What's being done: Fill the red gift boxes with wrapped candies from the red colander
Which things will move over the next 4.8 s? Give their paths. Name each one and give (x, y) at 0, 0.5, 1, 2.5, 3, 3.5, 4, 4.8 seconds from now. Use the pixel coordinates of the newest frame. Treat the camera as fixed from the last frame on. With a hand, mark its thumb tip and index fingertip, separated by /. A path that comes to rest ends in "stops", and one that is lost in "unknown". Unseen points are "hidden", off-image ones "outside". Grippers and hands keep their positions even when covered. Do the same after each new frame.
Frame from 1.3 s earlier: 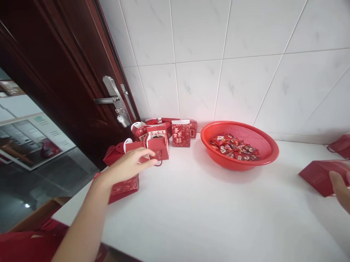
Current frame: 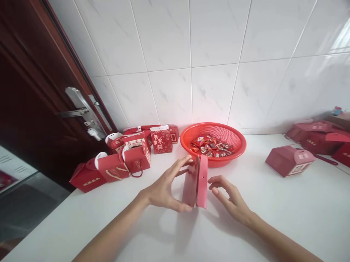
red floral paper gift bag: (196, 182) (212, 178) (212, 179) (212, 202) (211, 196) (209, 193) stops
left hand: (190, 211)/(190, 155) (217, 202)/(202, 157) (216, 196)/(203, 159) (205, 180)/(209, 178) (196, 178)/(207, 171) (191, 176)/(203, 167) (200, 174)/(205, 164) (190, 153)/(199, 163)
right hand: (215, 186)/(210, 183) (223, 190)/(218, 170) (238, 176)/(227, 184) (237, 204)/(224, 184) (223, 197)/(224, 191) (223, 195)/(224, 184) (225, 197)/(225, 170) (232, 192)/(228, 168)

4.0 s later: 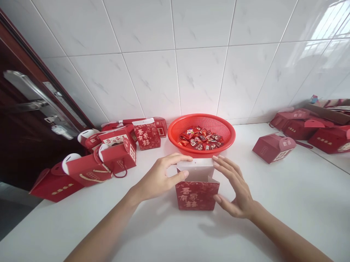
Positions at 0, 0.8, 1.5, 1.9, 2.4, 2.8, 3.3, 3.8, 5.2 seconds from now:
bunch of red wrapped candies: hidden hidden hidden hidden hidden hidden hidden (190, 131) (181, 159)
left hand: (188, 171)/(193, 160) (177, 149)/(188, 158) (183, 158)/(187, 166) (185, 161)/(188, 168) (186, 163)/(189, 170) (188, 166)/(189, 171) (189, 169)/(189, 172) (189, 167)/(189, 172) (181, 160)/(182, 160)
right hand: (215, 192)/(214, 165) (221, 187)/(217, 163) (226, 180)/(216, 160) (222, 146)/(218, 141) (208, 155)/(204, 149) (196, 151)/(195, 148) (189, 138)/(194, 140) (188, 132)/(193, 134) (197, 137)/(197, 137)

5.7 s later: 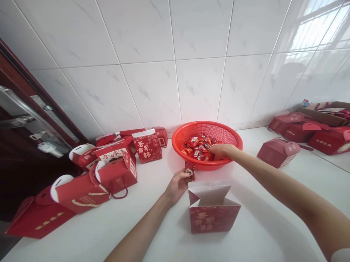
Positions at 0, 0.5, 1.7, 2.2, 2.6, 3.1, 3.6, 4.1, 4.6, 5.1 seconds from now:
bunch of red wrapped candies: (189, 172) (190, 172) (191, 172) (191, 172) (191, 172) (185, 168) (182, 164) (179, 162) stops
left hand: (190, 174)/(191, 174) (192, 174)/(193, 174) (193, 173)/(193, 176) (193, 174)/(193, 177) (193, 174)/(193, 177) (188, 169)/(187, 172) (184, 162)/(186, 164) (184, 160)/(186, 162) (181, 158)/(184, 159) (181, 158)/(184, 159)
right hand: (217, 162)/(215, 158) (209, 144)/(212, 141) (207, 148)/(204, 139) (213, 150)/(206, 143) (217, 149)/(209, 142) (203, 149)/(200, 145) (190, 163)/(188, 161) (185, 161)/(190, 161) (184, 153)/(190, 154) (182, 159)/(194, 162)

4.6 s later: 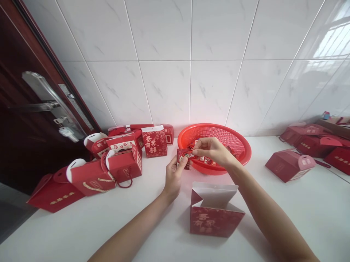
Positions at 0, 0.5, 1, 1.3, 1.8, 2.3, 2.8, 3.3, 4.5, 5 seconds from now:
left hand: (187, 156)/(189, 159) (187, 156)/(190, 158) (191, 159)/(192, 159) (191, 159)/(192, 158) (190, 157)/(192, 159) (189, 156)/(190, 160) (185, 153)/(188, 155) (192, 159)/(191, 161) (194, 161)/(193, 164) (194, 162)/(193, 162)
right hand: (191, 152)/(196, 154) (189, 158)/(200, 163) (190, 158)/(195, 161) (191, 156)/(194, 161) (191, 159)/(194, 160) (192, 162)/(194, 161) (190, 153)/(193, 158) (193, 150)/(197, 156) (213, 145)/(208, 140) unknown

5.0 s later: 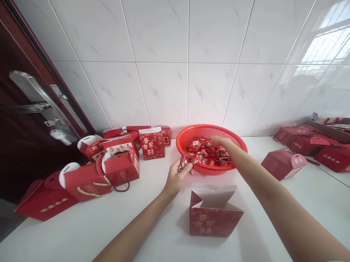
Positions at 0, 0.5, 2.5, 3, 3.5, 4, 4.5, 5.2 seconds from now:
bunch of red wrapped candies: (188, 163) (187, 165) (191, 172) stops
left hand: (193, 163)/(192, 163) (193, 166)/(191, 166) (195, 173)/(193, 173) stops

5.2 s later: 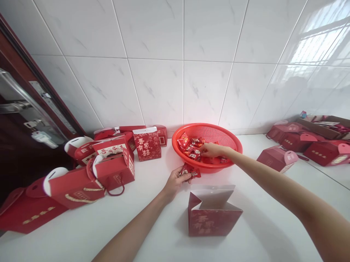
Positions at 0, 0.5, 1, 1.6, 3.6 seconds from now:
right hand: (203, 157)/(206, 157) (198, 152)/(206, 154) (200, 150)/(204, 152) (211, 144)/(211, 147) (212, 161)/(215, 156)

